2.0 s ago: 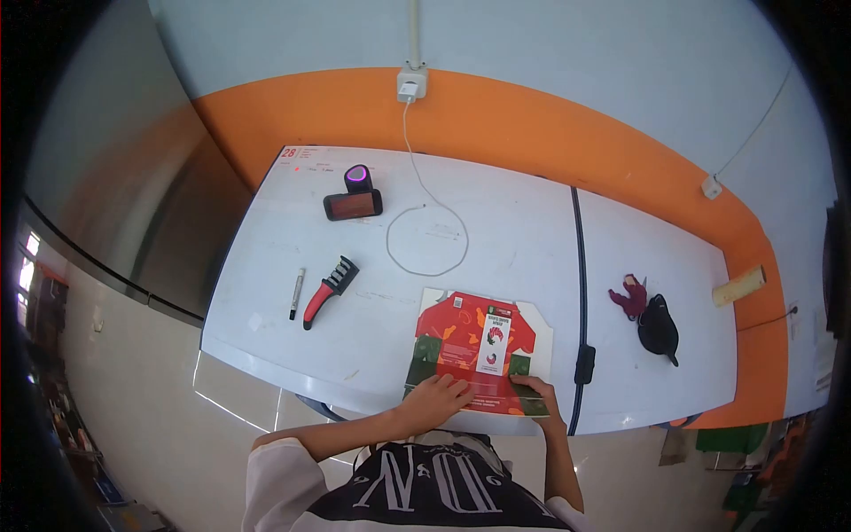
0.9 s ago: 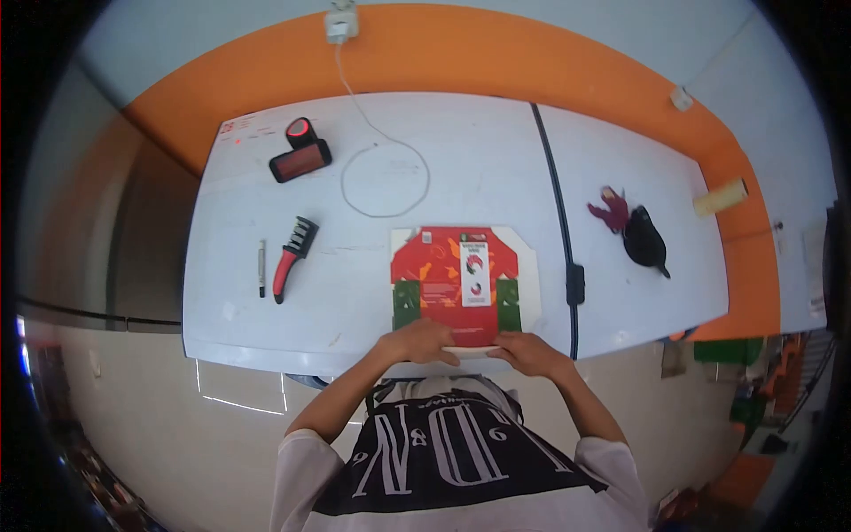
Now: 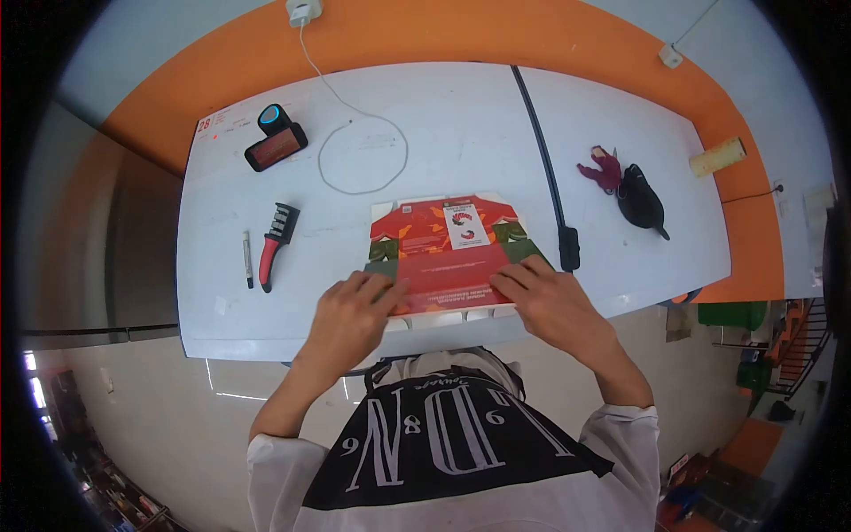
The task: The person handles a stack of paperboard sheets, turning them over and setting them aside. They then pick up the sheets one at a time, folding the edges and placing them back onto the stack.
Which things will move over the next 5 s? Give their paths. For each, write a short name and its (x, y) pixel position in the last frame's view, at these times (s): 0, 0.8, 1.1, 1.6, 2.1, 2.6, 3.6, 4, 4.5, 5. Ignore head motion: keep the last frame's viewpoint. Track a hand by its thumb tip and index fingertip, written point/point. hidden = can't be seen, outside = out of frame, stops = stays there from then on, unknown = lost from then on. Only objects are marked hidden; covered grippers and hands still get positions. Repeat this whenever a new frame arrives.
bundle of red-printed, white-backed paperboard box sheets: (447, 258) (456, 226) (457, 241) (441, 255) (450, 280) (442, 270) (434, 247) (435, 254) (439, 262) (448, 261)
left hand: (386, 312)/(405, 287) (371, 242)/(375, 193) (380, 265)/(378, 236) (378, 278)/(387, 257) (383, 274)/(403, 260) (383, 283)/(389, 260) (349, 232)/(372, 218) (357, 252)/(368, 238) (366, 259)/(385, 252) (406, 276)/(407, 266)
right hand: (521, 299)/(504, 281) (514, 271)/(519, 243) (516, 279)/(520, 258) (493, 268)/(494, 250) (495, 269)/(482, 252) (491, 266)/(492, 257) (512, 234)/(487, 233) (513, 255)/(491, 249) (497, 265)/(491, 260) (500, 262)/(493, 264)

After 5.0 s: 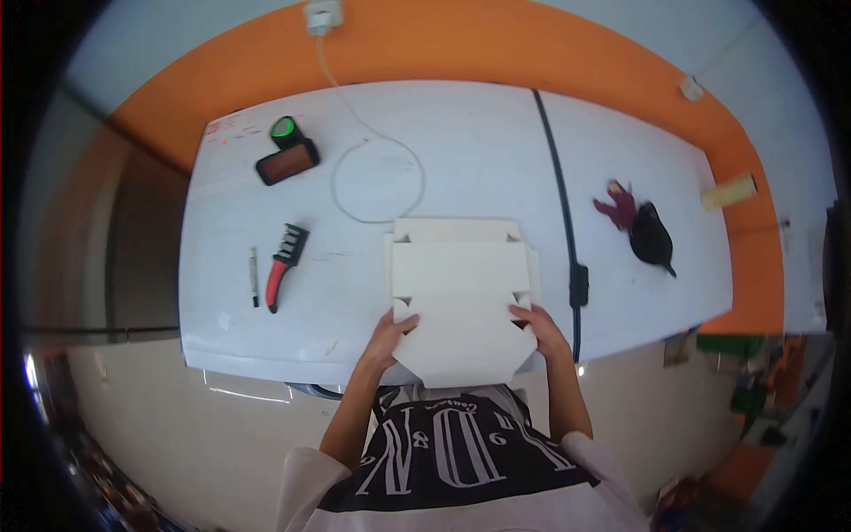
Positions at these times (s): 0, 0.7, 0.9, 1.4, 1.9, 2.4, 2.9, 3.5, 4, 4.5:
bundle of red-printed, white-backed paperboard box sheets: (460, 299) (466, 300) (463, 299) (460, 302) (461, 303) (464, 299) (469, 300) (469, 303) (477, 302) (480, 296)
left hand: (418, 314)/(419, 301) (422, 316)/(424, 305) (404, 306)/(418, 300) (386, 305)/(410, 297) (405, 306)/(413, 308) (416, 306)/(421, 307) (399, 303)/(425, 301) (414, 307)/(426, 305) (448, 319)/(453, 318) (454, 319)/(457, 319)
right hand: (512, 304)/(504, 302) (519, 294)/(516, 294) (524, 294)/(517, 295) (534, 291)/(520, 296) (515, 300)/(509, 299) (526, 287)/(518, 293) (525, 286)/(514, 293) (515, 296)/(516, 301) (521, 293)/(525, 294) (524, 283)/(532, 278)

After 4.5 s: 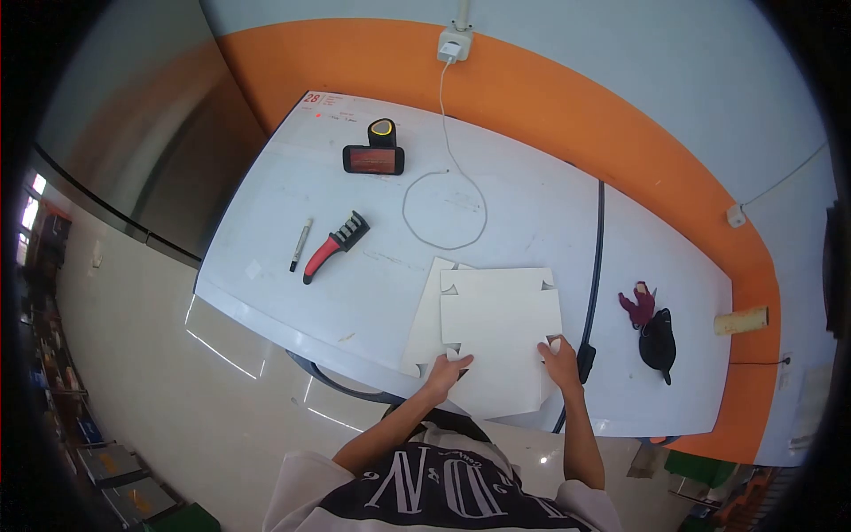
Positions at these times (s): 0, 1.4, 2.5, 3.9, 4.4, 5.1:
bundle of red-printed, white-backed paperboard box sheets: (499, 340) (498, 335) (501, 322) (472, 330) (463, 332) (478, 330)
left hand: (471, 351)/(472, 354) (478, 351)/(472, 345) (470, 324)/(455, 317) (438, 336)/(433, 332) (437, 336)/(432, 332) (425, 313)/(425, 301)
right hand: (540, 342)/(547, 341) (534, 340)/(540, 339) (542, 288)/(540, 283) (493, 292)/(498, 283) (482, 306)/(487, 294) (495, 260)/(502, 251)

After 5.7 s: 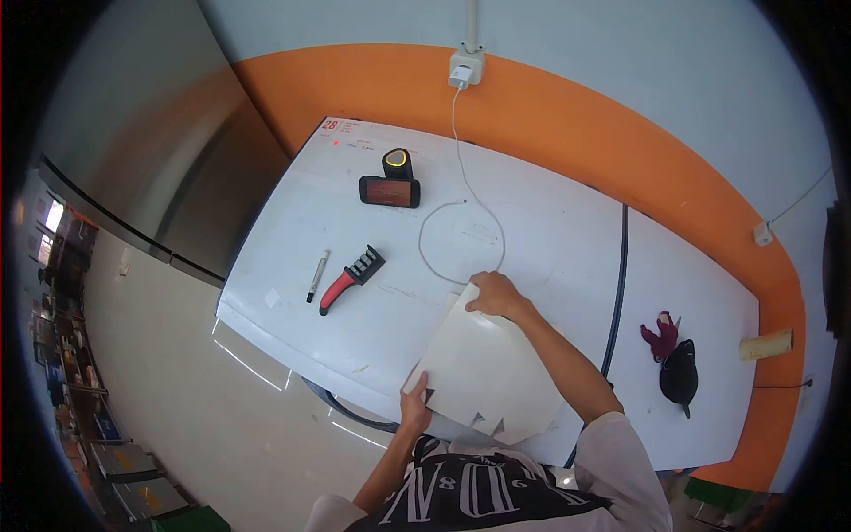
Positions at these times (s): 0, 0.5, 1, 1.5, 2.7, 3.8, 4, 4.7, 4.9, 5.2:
bundle of red-printed, white-backed paperboard box sheets: (487, 368) (494, 385) (498, 385) (504, 387) (505, 392) (507, 383) (506, 381) (512, 379) (510, 382) (527, 387)
left hand: (424, 370)/(426, 363) (444, 382)/(445, 374) (449, 374)/(444, 361) (460, 378)/(442, 364) (465, 360)/(466, 349) (478, 328)/(478, 331) (478, 324)/(477, 327) (472, 366)/(467, 334) (472, 364)/(469, 353) (492, 376)/(489, 360)
right hand: (468, 305)/(476, 290) (453, 347)/(450, 325) (454, 347)/(450, 327) (450, 363)/(448, 356) (496, 361)/(497, 344) (533, 337)/(536, 324) (532, 335)/(536, 321) (550, 336)/(550, 324) (547, 338)/(549, 325) (572, 354)/(575, 342)

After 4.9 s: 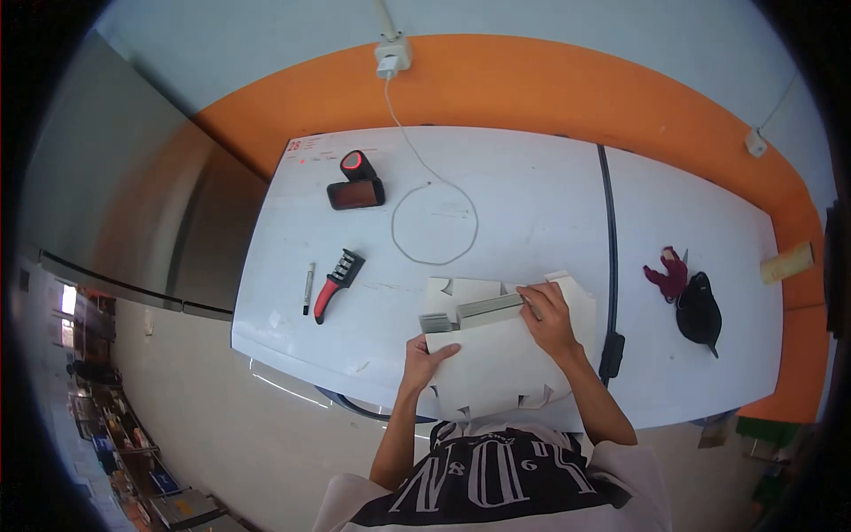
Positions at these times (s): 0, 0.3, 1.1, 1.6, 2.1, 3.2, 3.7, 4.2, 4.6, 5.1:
bundle of red-printed, white-backed paperboard box sheets: (496, 354) (509, 357) (524, 351) (506, 279) (499, 321) (511, 316) (512, 320) (504, 328) (507, 324) (514, 333)
left hand: (456, 342)/(452, 332) (471, 351)/(467, 335) (473, 353)/(464, 347) (447, 338)/(441, 324) (465, 372)/(474, 366) (473, 361)/(470, 354) (462, 344)/(470, 347) (463, 352)/(473, 352) (463, 343)/(461, 363) (466, 359)/(468, 349)
right hand: (524, 301)/(521, 287) (551, 314)/(549, 300) (560, 345)/(560, 338) (526, 376)/(525, 366) (536, 368)/(536, 367) (591, 352)/(572, 358) (585, 356)/(564, 358) (583, 353)/(568, 350) (571, 342)/(567, 346) (575, 345)/(569, 353)

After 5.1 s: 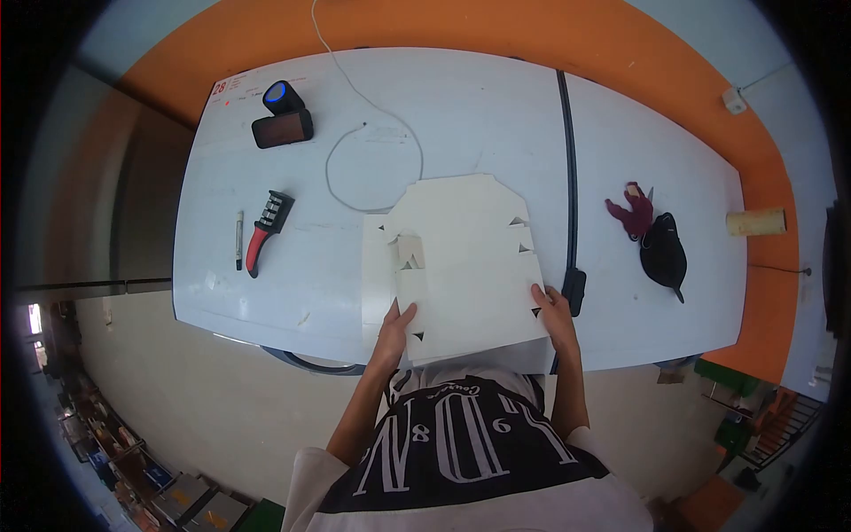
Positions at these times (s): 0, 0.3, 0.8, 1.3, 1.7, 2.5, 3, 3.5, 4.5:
bundle of red-printed, white-backed paperboard box sheets: (465, 269) (463, 268) (463, 272) (466, 274) (462, 278) stops
left hand: (413, 301)/(414, 289) (412, 295)/(416, 288) (406, 280)/(421, 283) (421, 289)/(428, 290) (424, 298)/(427, 296) (374, 284)/(400, 276) (407, 291)/(405, 281) (424, 306)/(422, 297) (431, 303)/(424, 296)
right hand: (534, 281)/(528, 289) (529, 277)/(523, 281) (527, 284)/(519, 279) (523, 280)/(518, 272) (520, 283)/(522, 263) (541, 257)/(517, 254) (516, 282)/(510, 268) (510, 288)/(505, 277) (511, 289)/(524, 275)

